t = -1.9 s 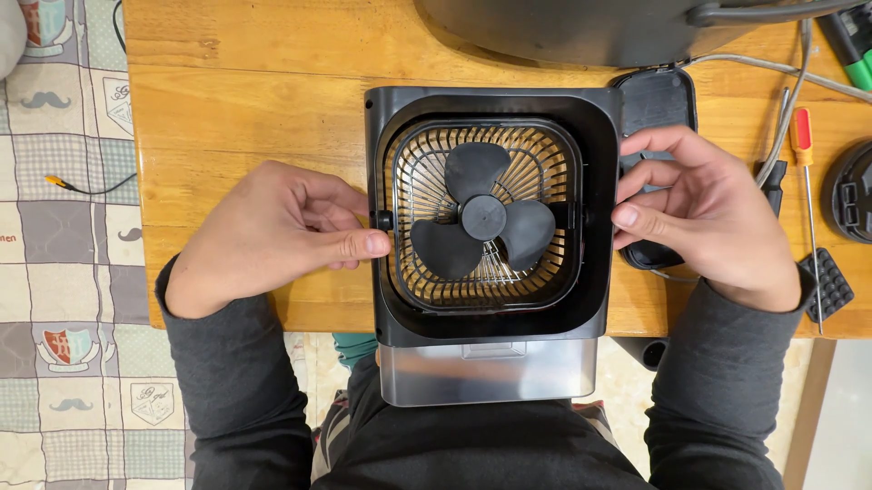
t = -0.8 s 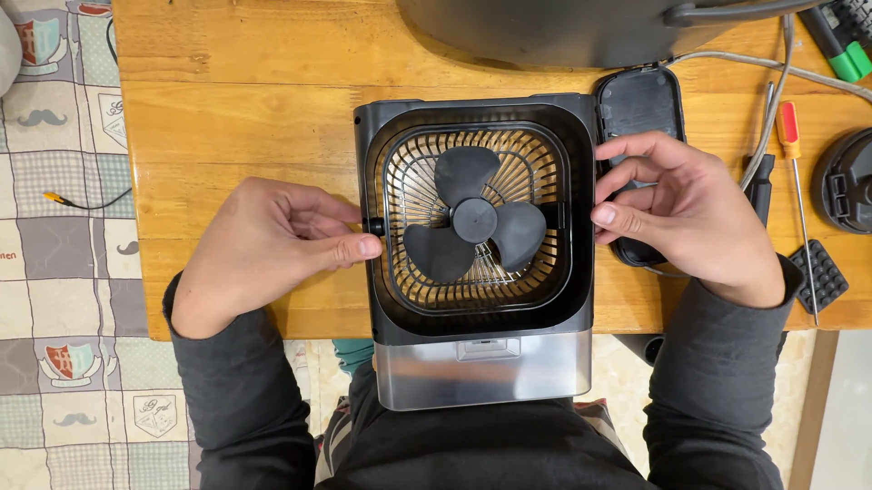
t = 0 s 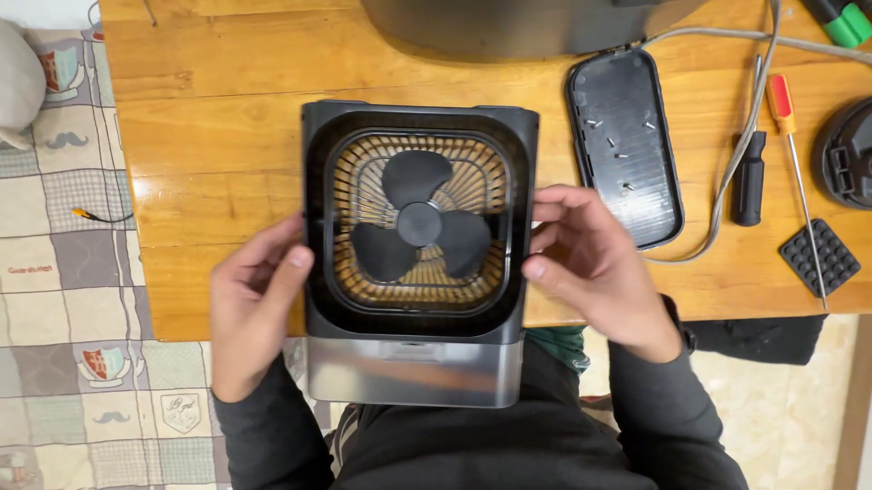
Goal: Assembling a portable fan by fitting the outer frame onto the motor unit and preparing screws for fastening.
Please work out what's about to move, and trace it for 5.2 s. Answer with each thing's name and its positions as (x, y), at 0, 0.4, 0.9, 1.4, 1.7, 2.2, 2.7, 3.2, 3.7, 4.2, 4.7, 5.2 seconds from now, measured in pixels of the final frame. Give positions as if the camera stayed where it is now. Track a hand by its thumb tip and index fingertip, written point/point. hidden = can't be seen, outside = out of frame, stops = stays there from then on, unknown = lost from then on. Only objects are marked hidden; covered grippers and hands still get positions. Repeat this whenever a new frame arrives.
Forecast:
portable fan body with clear tank: (417, 250) (396, 261) (403, 281) (392, 282) (400, 278) (401, 265) (406, 246) (418, 248) stops
black square outer fan frame: (413, 329) (359, 353) (343, 384) (383, 379) (357, 377) (372, 352) (408, 316) (432, 312) stops
left hand: (305, 252)/(301, 217) (255, 241)/(268, 213) (254, 227)/(271, 253) (254, 216)/(262, 249) (246, 222)/(261, 232) (274, 214)/(290, 231) (302, 221)/(304, 198) (326, 232)/(319, 205) (321, 234)/(315, 204) stops
right hand: (527, 269)/(534, 201) (486, 328)/(525, 251) (462, 360)/(499, 261) (428, 375)/(489, 260) (408, 376)/(472, 241) (494, 322)/(523, 222) (527, 280)/(539, 208) (547, 268)/(542, 198) (554, 267)/(548, 195) (551, 267)/(548, 194) (555, 264)/(552, 190) (553, 249)/(549, 186)

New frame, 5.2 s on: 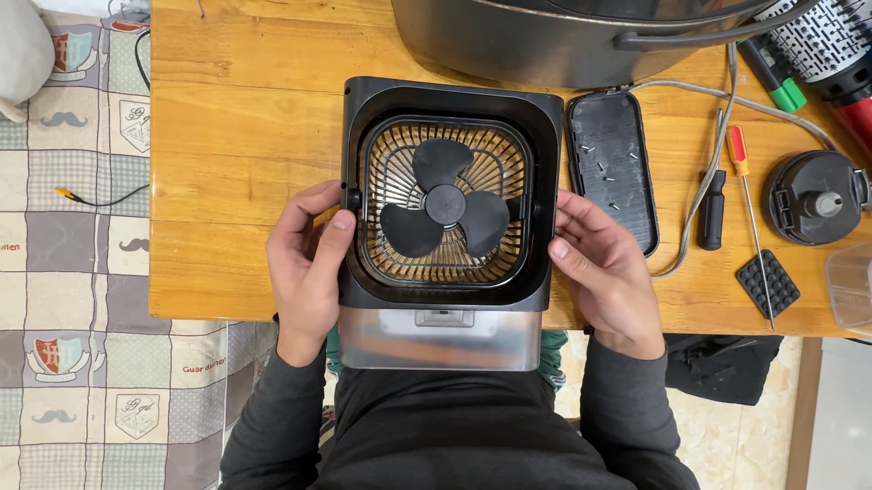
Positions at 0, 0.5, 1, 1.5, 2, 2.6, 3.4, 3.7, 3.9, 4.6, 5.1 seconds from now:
black square outer fan frame: (444, 299) (446, 303) (518, 364) (482, 249) (317, 344) (449, 336) (454, 301) stops
left hand: (343, 214)/(343, 192) (333, 216)/(332, 189) (274, 376)/(288, 312) (327, 298)/(443, 220) (136, 288)/(157, 211) (323, 297)/(309, 214) (344, 242)/(335, 187) (347, 240)/(337, 188) (345, 237)/(337, 185) (344, 236)/(336, 184) (336, 236)/(335, 182)
right hand: (551, 247)/(549, 194) (561, 241)/(563, 183) (622, 251)/(632, 197) (547, 279)/(504, 222) (588, 262)/(558, 149) (592, 178)/(586, 133) (578, 160)/(579, 138) (577, 163)/(579, 142) (573, 163)/(574, 143) (569, 167)/(570, 148) (568, 169)/(568, 150)

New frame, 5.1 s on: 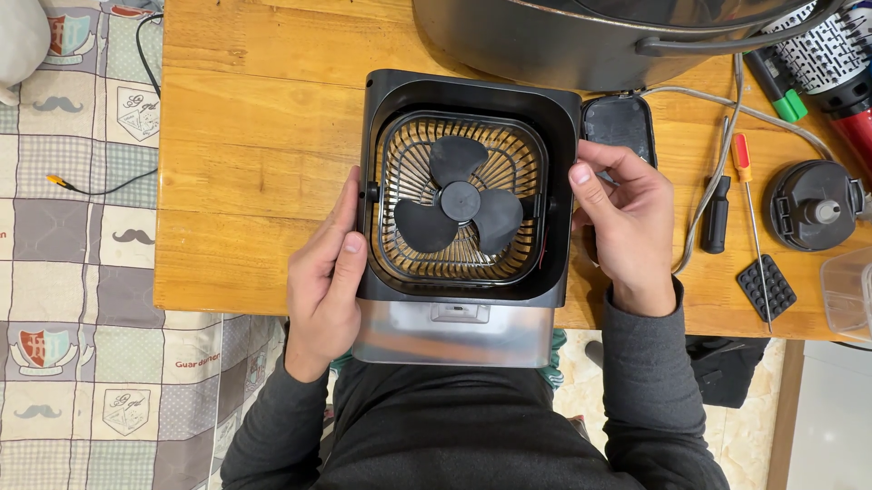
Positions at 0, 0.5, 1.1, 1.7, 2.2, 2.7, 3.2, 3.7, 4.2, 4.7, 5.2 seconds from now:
left hand: (354, 233)/(354, 178) (357, 233)/(356, 179) (357, 235)/(355, 178) (357, 235)/(354, 178) (359, 236)/(351, 177) (360, 232)/(350, 175) (363, 241)/(351, 181) (376, 244)/(363, 185) (376, 245)/(368, 189) stops
right hand: (579, 173)/(578, 154) (580, 171)/(578, 153) (581, 170)/(578, 154) (576, 175)/(582, 149) (572, 175)/(586, 147) (567, 177)/(579, 149) (574, 230)/(584, 192) (574, 237)/(586, 207) stops

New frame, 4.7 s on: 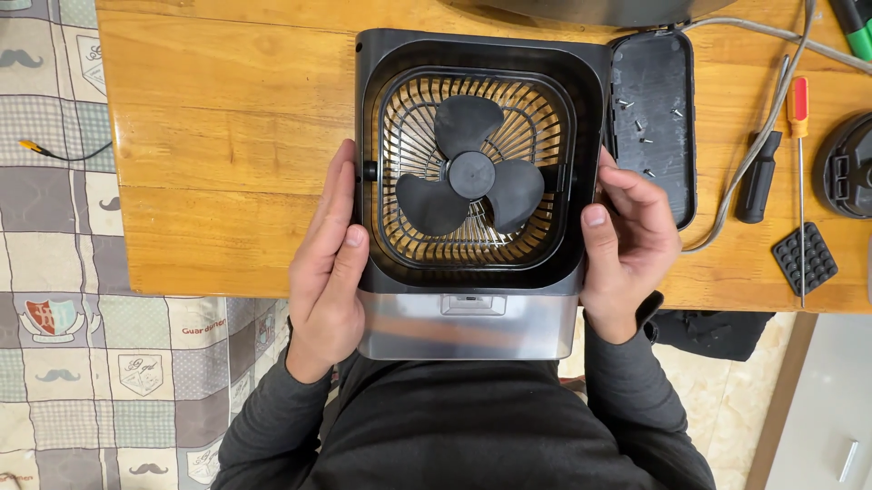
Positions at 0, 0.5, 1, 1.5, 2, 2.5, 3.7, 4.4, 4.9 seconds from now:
portable fan body with clear tank: (470, 200) (471, 200) (470, 202) (468, 204) (481, 251) (483, 282) (459, 323) stops
black square outer fan frame: (469, 283) (470, 283) (470, 283) (468, 283) (480, 335) (479, 364) (458, 405) stops
left hand: (358, 227)/(349, 163) (360, 227)/(347, 162) (359, 226)/(346, 161) (356, 229)/(348, 165) (369, 288)/(352, 211) (387, 328)/(363, 242) (358, 228)/(374, 179) (353, 222)/(385, 188) (358, 220)/(384, 178)
right hand: (593, 204)/(605, 177) (594, 204)/(604, 177) (592, 204)/(605, 177) (592, 237)/(598, 184) (594, 290)/(609, 226) (588, 320)/(604, 254) (558, 311)/(587, 206) (589, 208)/(553, 180) (583, 205)/(549, 174)

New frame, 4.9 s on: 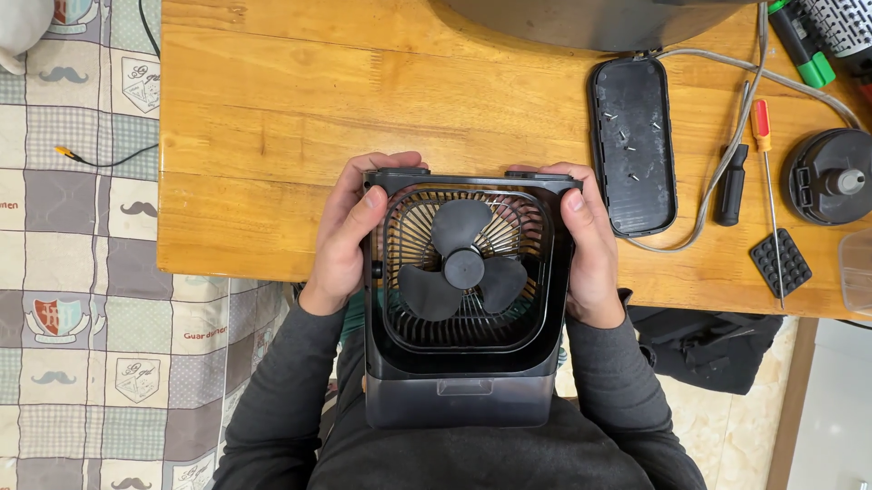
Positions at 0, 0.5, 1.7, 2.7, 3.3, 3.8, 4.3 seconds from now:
portable fan body with clear tank: (463, 293) (477, 304) (491, 306) (538, 308) (514, 285) (486, 221) (493, 198)
black square outer fan frame: (461, 367) (469, 385) (478, 394) (499, 404) (481, 387) (487, 348) (483, 344)
left hand: (380, 195)/(402, 167) (402, 191)/(420, 158) (414, 201)/(431, 152) (431, 370)/(430, 203) (427, 302)/(427, 237) (383, 300)/(356, 234) (374, 302)/(322, 230)
right hand: (575, 192)/(545, 172) (615, 193)/(569, 181) (651, 207)/(607, 180) (754, 336)/(704, 260) (757, 315)/(692, 196) (656, 315)/(598, 237) (615, 251)/(616, 218)

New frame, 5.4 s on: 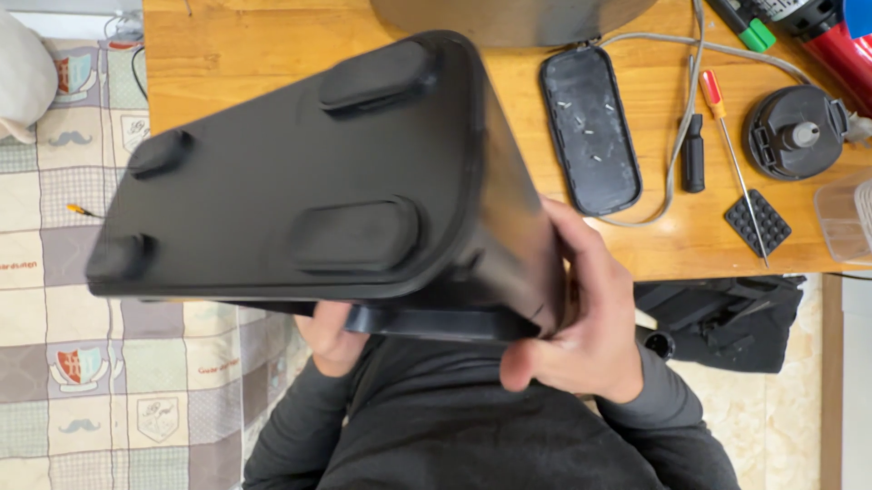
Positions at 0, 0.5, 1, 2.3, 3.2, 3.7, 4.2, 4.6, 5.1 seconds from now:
portable fan body with clear tank: (341, 191) (354, 207) (449, 190) (442, 197) stops
black square outer fan frame: (436, 321) (354, 281) (465, 296) (452, 270) (449, 257) stops
small silver screw: (609, 108) (609, 108) (609, 108) (609, 108) (609, 108) (609, 108) (580, 90) (556, 75) (523, 55)
left hand: (340, 286)/(331, 256) (306, 260)/(327, 215) (297, 307)/(360, 213) (334, 263)/(337, 209) (347, 259)/(357, 213) (354, 259)/(363, 216) (301, 204)/(326, 177) (329, 39)/(355, 38) (381, 81)/(403, 71)
right hand: (518, 381)/(552, 196) (539, 420)/(531, 221) (583, 223)/(542, 192) (555, 218)/(535, 256) (537, 205)/(537, 257) (527, 207)/(558, 247) (615, 112)/(605, 97) (605, 91)/(592, 84) (528, 59)/(551, 55)

